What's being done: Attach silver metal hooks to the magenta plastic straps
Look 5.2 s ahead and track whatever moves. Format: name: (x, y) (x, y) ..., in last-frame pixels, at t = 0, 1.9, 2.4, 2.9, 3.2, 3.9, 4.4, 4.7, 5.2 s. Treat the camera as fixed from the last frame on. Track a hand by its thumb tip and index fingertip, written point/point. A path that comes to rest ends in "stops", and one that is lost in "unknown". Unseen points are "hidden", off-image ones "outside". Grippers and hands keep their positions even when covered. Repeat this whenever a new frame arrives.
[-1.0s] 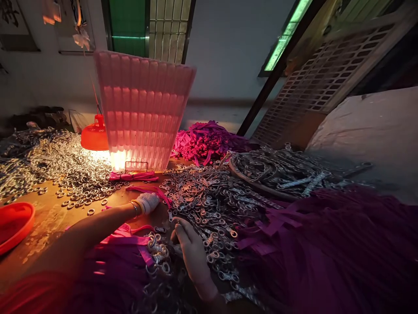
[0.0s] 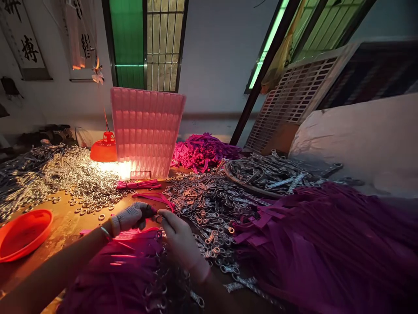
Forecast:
left hand: (149, 215)/(152, 220) (105, 221)/(113, 214) (112, 226)/(107, 213) (120, 237)/(118, 222) (133, 250)/(137, 240) (156, 214)/(163, 208) (144, 198)/(142, 195) (141, 199)/(138, 199) (131, 194)/(132, 191)

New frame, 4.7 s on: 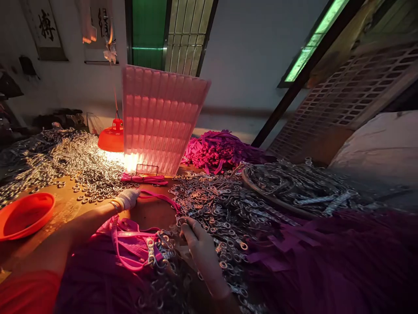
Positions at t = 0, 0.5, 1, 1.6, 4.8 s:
left hand: (143, 194)/(141, 193) (132, 193)/(134, 189) (145, 244)/(140, 256) (144, 247)/(140, 257) (116, 153)/(115, 151)
right hand: (184, 223)/(179, 221) (177, 236)/(171, 229) (159, 243)/(153, 237) (149, 248)/(152, 238) (173, 215)/(172, 214)

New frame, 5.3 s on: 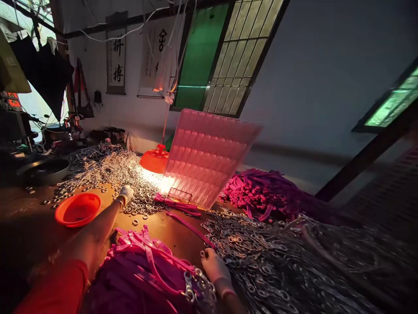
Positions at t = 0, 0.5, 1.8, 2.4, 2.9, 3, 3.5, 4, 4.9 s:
magenta plastic strap: (189, 227) (189, 227) (189, 227) (189, 227) (185, 215) (185, 215) (189, 238) (183, 251) (178, 245)
handful of silver metal hooks: hidden (127, 204) (151, 229) (190, 215) (215, 231) (209, 231) (186, 231) (192, 242) hidden
right hand: (207, 257)/(203, 255) (190, 228)/(185, 227) (162, 215)/(159, 218) (204, 211)/(204, 219) (235, 244)/(232, 252) (233, 249)/(226, 251) (213, 243)/(206, 235) (203, 241)/(198, 238) (205, 262)/(212, 260)

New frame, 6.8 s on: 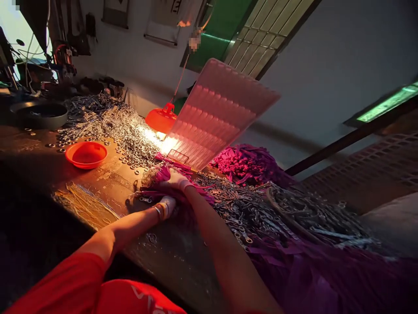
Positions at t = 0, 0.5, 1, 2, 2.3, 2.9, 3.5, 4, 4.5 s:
handful of silver metal hooks: hidden hidden hidden (159, 246) (159, 246) (156, 238) (152, 255) (154, 264) hidden
magenta strap with silver hook: hidden hidden hidden (150, 218) (150, 218) (150, 218) (150, 218) (150, 218) (162, 218)

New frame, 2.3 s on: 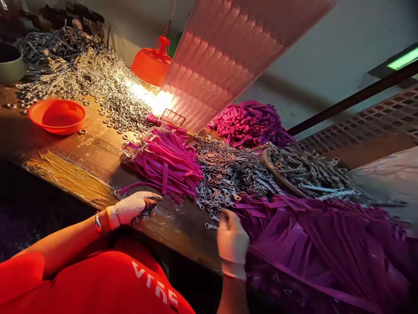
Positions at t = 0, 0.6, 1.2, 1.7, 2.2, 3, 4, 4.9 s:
handful of silver metal hooks: (147, 208) (142, 203) (138, 219) (140, 225) hidden hidden hidden (42, 226)
magenta strap with silver hook: (137, 185) (137, 185) (137, 185) (137, 185) (151, 182) (154, 195) (147, 191) (145, 198)
left hand: (159, 203)/(162, 201) (150, 202)/(156, 198) (158, 211)/(150, 216) (158, 218)/(150, 223) (156, 171)/(162, 170) (139, 183)/(142, 186) (127, 183)/(135, 179) (45, 209)/(44, 211)
right hand: (216, 215)/(214, 210) (157, 199)/(157, 192) (161, 215)/(156, 201) (155, 223)/(154, 234) (167, 198)/(165, 194) (170, 217)/(170, 219) (163, 195)/(165, 195) (161, 207)/(164, 206)

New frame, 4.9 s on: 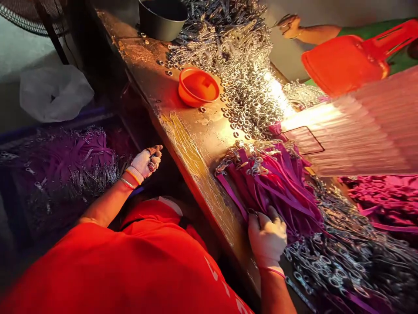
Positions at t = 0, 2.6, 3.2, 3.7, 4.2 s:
handful of silver metal hooks: (153, 160) hidden hidden (257, 180) (268, 216)
magenta strap with silver hook: hidden (278, 230) (289, 220) (277, 219) (277, 219)
left hand: (161, 149)/(161, 150) (252, 223)/(258, 225) (262, 183)/(264, 194) (274, 184)/(261, 182) (298, 220)/(281, 213)

